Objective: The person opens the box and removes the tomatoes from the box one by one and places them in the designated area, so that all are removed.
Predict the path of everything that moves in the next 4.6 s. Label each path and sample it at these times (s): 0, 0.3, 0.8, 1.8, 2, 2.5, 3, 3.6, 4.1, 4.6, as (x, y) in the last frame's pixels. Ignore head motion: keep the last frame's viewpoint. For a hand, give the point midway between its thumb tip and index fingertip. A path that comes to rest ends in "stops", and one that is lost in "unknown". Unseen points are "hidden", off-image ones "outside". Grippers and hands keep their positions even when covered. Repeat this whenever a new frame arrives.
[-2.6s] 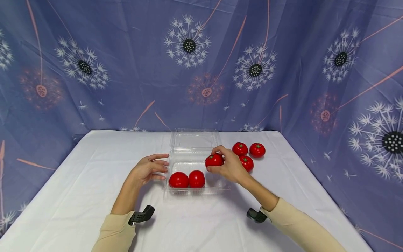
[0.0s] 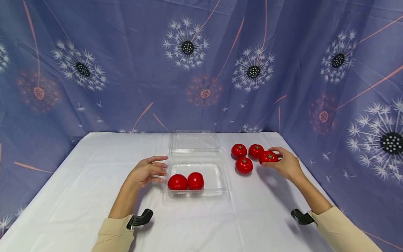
red tomato: (268, 158) (268, 162) (264, 166) stops
right hand: (266, 157) (267, 161) (264, 166) (262, 164) (262, 164) (259, 149) (220, 154) (194, 173) (189, 180) (192, 179)

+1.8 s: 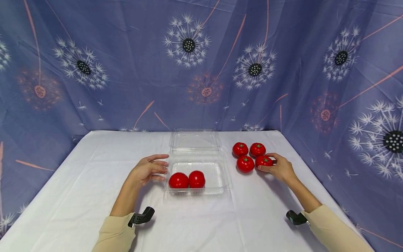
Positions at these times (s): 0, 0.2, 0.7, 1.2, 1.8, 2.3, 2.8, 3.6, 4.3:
red tomato: (196, 180) (196, 180) (196, 180) (196, 180) (196, 180) (196, 180) (198, 179) (202, 176) (202, 174)
right hand: (264, 162) (264, 162) (260, 148) (221, 153) (195, 171) (191, 178) (193, 178) (198, 177) (201, 174)

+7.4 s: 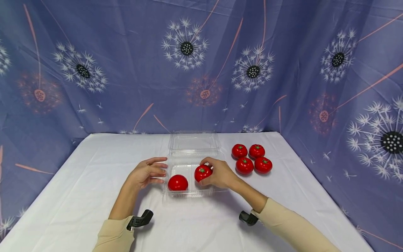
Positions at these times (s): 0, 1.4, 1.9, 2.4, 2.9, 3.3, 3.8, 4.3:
red tomato: (203, 174) (249, 171) (252, 181) stops
right hand: (200, 177) (247, 173) (251, 183) (250, 184) (250, 182) (249, 182) (249, 172) (224, 162)

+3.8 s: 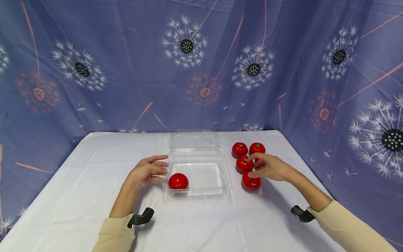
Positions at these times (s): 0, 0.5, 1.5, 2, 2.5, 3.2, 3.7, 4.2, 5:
red tomato: (178, 182) (178, 182) (178, 182) (178, 182) (178, 182) (179, 180) (181, 179) (183, 177) (188, 174)
right hand: (250, 171) (225, 161) (183, 171) (174, 176) (169, 182) (173, 183) (177, 176) (181, 172) (187, 170)

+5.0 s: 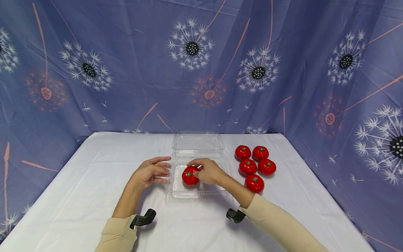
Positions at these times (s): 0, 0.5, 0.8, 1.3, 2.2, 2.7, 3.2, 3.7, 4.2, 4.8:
red tomato: (191, 176) (192, 175) (193, 176) (193, 175) (193, 175) (200, 168) (225, 157) (262, 161) (277, 173) (277, 182)
right hand: (190, 172) (193, 172) (191, 174) (189, 175) (189, 176) (197, 169) (222, 157) (260, 160) (277, 172) (277, 181)

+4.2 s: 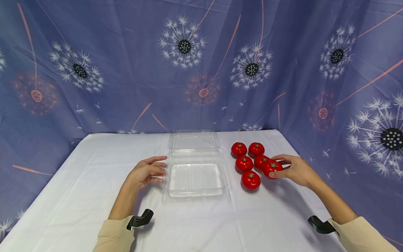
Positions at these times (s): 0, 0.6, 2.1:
red tomato: (272, 169) (272, 178) (270, 179)
right hand: (272, 168) (273, 177) (271, 177)

